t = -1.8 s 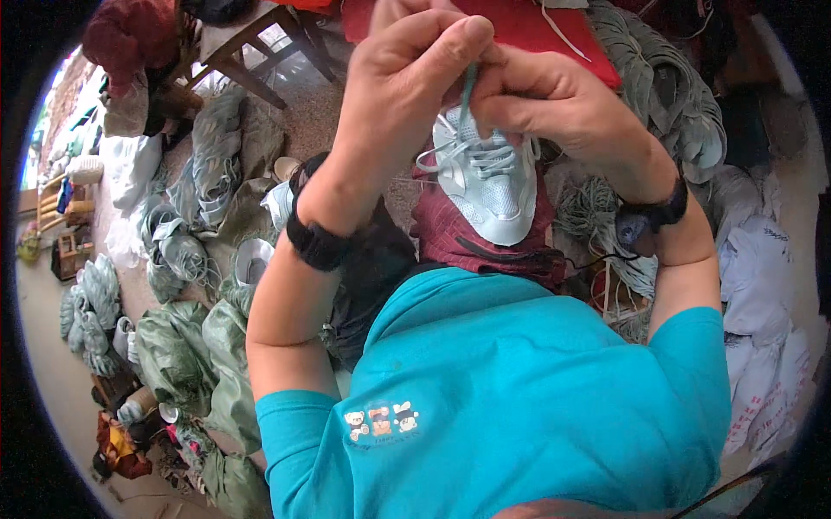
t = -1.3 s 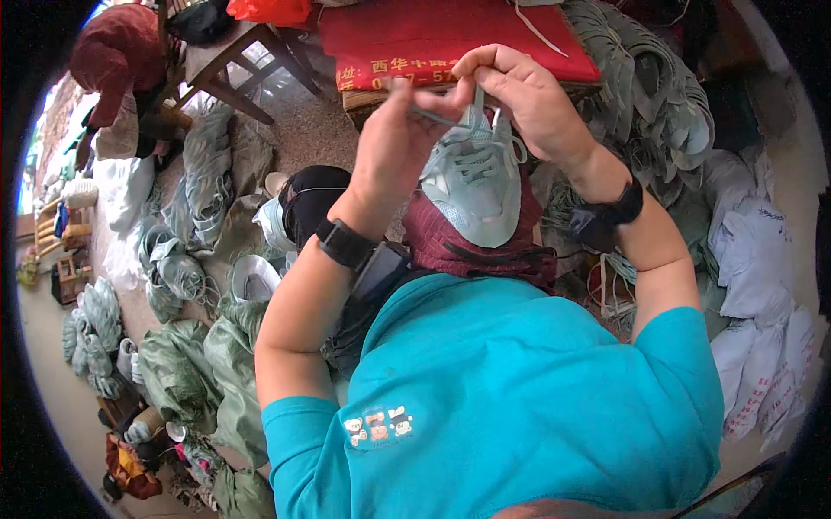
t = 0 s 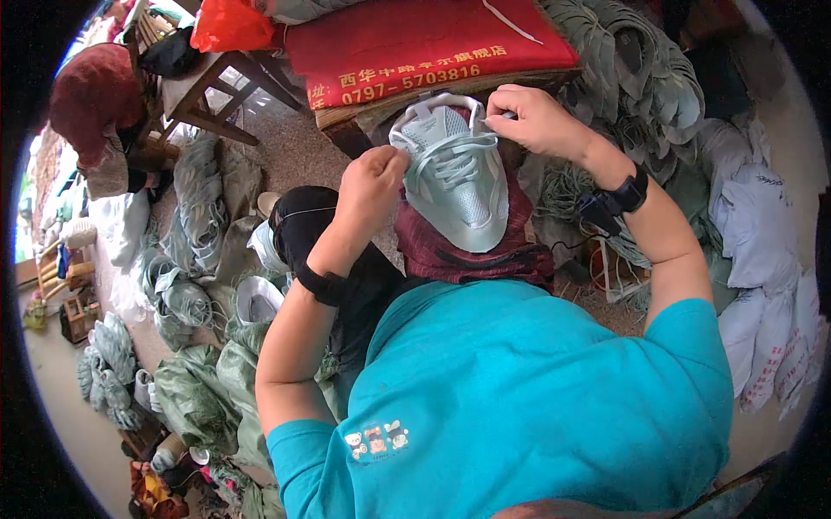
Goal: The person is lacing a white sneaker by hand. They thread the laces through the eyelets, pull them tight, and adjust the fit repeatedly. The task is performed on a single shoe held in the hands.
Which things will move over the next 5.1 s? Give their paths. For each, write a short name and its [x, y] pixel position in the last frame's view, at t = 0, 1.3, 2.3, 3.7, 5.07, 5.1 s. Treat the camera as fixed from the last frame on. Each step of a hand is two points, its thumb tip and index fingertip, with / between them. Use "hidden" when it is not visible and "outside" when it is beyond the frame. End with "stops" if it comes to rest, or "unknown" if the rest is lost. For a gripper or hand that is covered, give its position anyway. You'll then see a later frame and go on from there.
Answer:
pale mint-white sneaker upper: [454, 175] [455, 176] [446, 156] hidden hidden hidden
pale mint-white sneaker upper: hidden hidden [174, 241] [464, 181] [457, 163] [457, 163]
left hand: [401, 156]/[400, 166] [427, 130]/[419, 132] [152, 254]/[170, 239] [443, 122]/[429, 97] [474, 243]/[476, 243] [463, 243]/[463, 245]
right hand: [492, 123]/[498, 119] [459, 117]/[466, 114] [361, 231]/[342, 184] [471, 117]/[464, 89] [591, 172]/[589, 169] [600, 162]/[600, 160]

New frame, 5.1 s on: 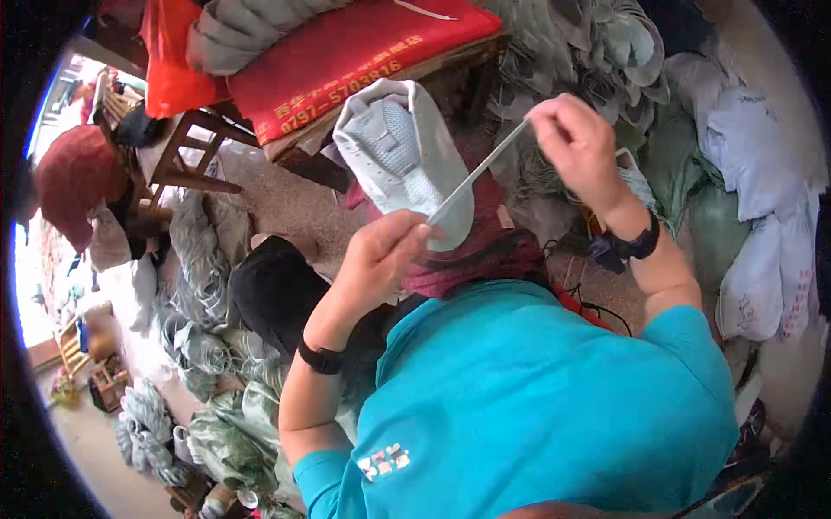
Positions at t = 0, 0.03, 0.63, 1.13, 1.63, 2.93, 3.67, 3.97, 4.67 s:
pale mint shoelace: [478, 171] [476, 169] [422, 190] [416, 162] [413, 169] [379, 181] [417, 162] [438, 154] [412, 165]
left hand: [430, 234]/[436, 234] [419, 237]/[424, 240] [424, 195]/[433, 205] [402, 192]/[401, 174] [404, 196]/[404, 174] [199, 297]/[189, 287] [248, 218]/[268, 202] [348, 178]/[375, 171] [391, 187]/[399, 196]
right hand: [535, 127]/[532, 125] [544, 115]/[543, 113] [428, 186]/[418, 182] [436, 157]/[432, 150] [431, 163]/[430, 157] [451, 160]/[443, 144] [570, 107]/[564, 99] [631, 151]/[628, 153] [435, 154]/[440, 158]

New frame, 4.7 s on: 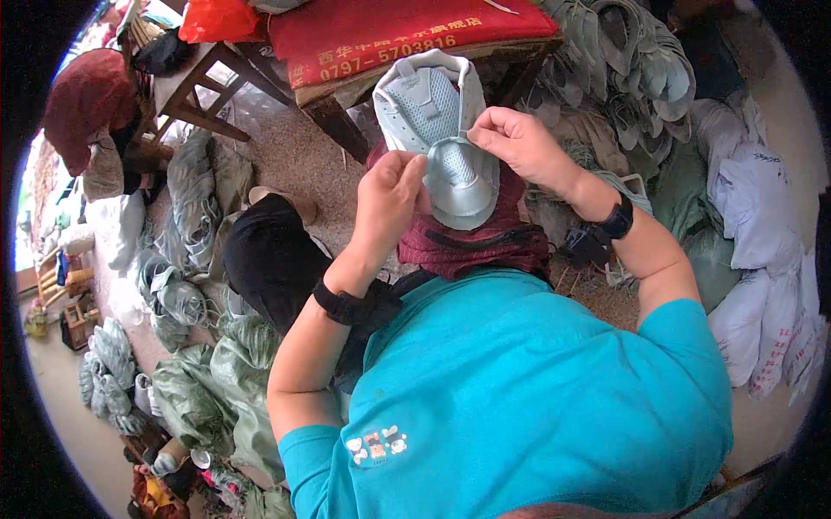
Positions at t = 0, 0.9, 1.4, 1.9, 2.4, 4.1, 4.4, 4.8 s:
pale mint shoelace: [447, 140] [441, 142] [442, 143] [445, 143] [448, 142] [453, 202] [418, 126] [423, 133]
left hand: [421, 158]/[425, 169] [404, 153]/[398, 154] [422, 160]/[412, 168] [415, 158]/[413, 137] [419, 162]/[414, 137] [510, 263]/[500, 291] [338, 82]/[375, 122] [410, 158]/[401, 172]
right hand: [472, 135]/[475, 141] [466, 136]/[478, 131] [467, 136]/[479, 130] [474, 130]/[456, 109] [478, 135]/[461, 116] outside [474, 130]/[466, 118] [476, 135]/[470, 125]

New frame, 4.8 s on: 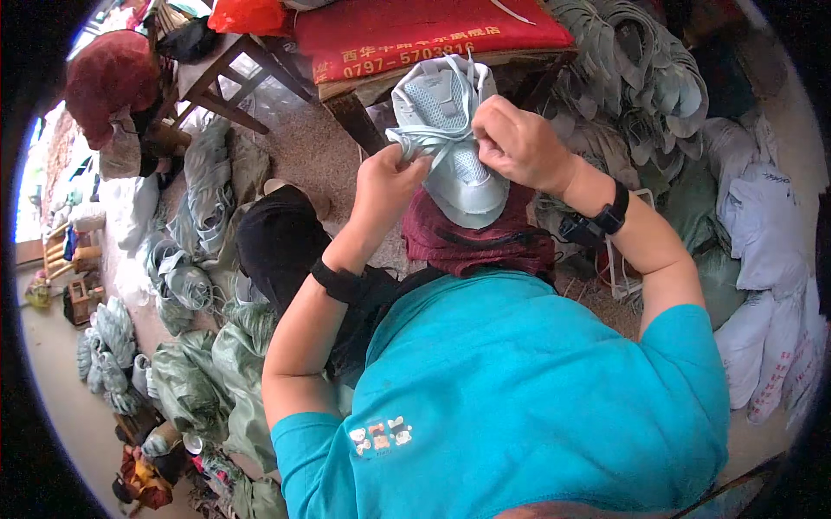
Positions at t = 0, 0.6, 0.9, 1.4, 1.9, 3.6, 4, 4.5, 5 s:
pale mint shoelace: [439, 135] [445, 136] [444, 137] [429, 93] [397, 111] [455, 134] stops
left hand: [425, 158]/[416, 171] [426, 152]/[443, 151] [379, 130]/[406, 140] outside/[338, 55] [255, 51]/[287, 104] [241, 153]/[253, 137] [403, 136]/[421, 146] [419, 145]/[428, 168] [416, 142]/[420, 109]
right hand: [489, 139]/[484, 129] [512, 146]/[518, 137] [516, 157]/[519, 151] [475, 183]/[477, 173] [456, 115]/[463, 109] [605, 111]/[601, 113] [487, 125]/[487, 131] [487, 128]/[494, 131] [488, 121]/[472, 99]

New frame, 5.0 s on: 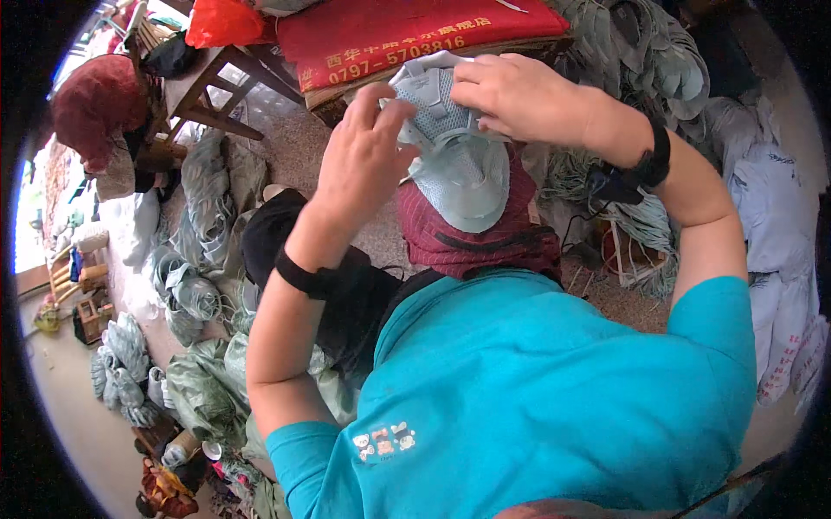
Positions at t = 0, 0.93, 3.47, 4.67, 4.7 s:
pale mint shoelace: [449, 139] [438, 129] [467, 77] [446, 122] [444, 124]
left hand: [409, 146]/[410, 112] [425, 102]/[425, 113] [315, 72]/[348, 63] [149, 218]/[154, 207] [150, 223]/[154, 210]
right hand: [483, 119]/[464, 97] [446, 110]/[454, 117] outside [703, 38]/[698, 32] [686, 38]/[684, 30]

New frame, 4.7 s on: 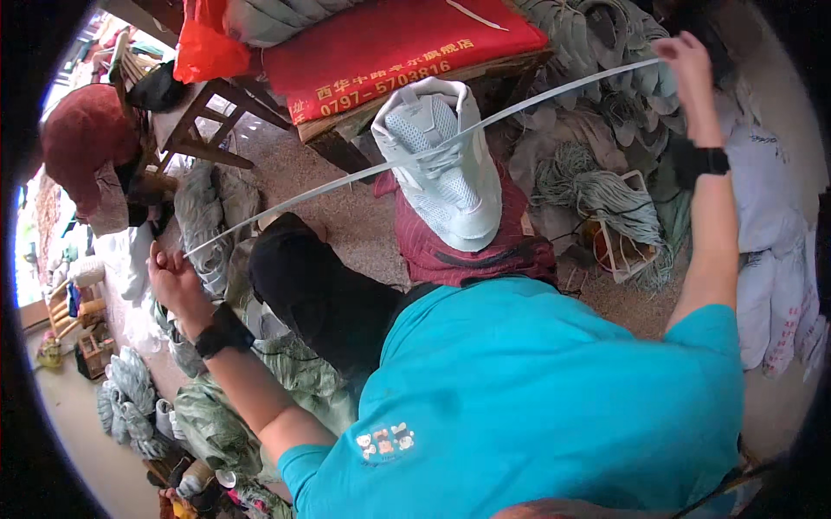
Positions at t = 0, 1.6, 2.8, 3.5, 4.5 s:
pale mint shoelace: [439, 148] [438, 155] [430, 159] [417, 171] [426, 161]
left hand: [152, 253]/[155, 240] [394, 164]/[393, 142] [407, 150]/[395, 157] [367, 133]/[382, 139] [402, 155]/[394, 151]
right hand: [667, 41]/[664, 32] [484, 131]/[476, 117] [446, 124]/[442, 116] [437, 140]/[438, 132] [421, 139]/[411, 129]

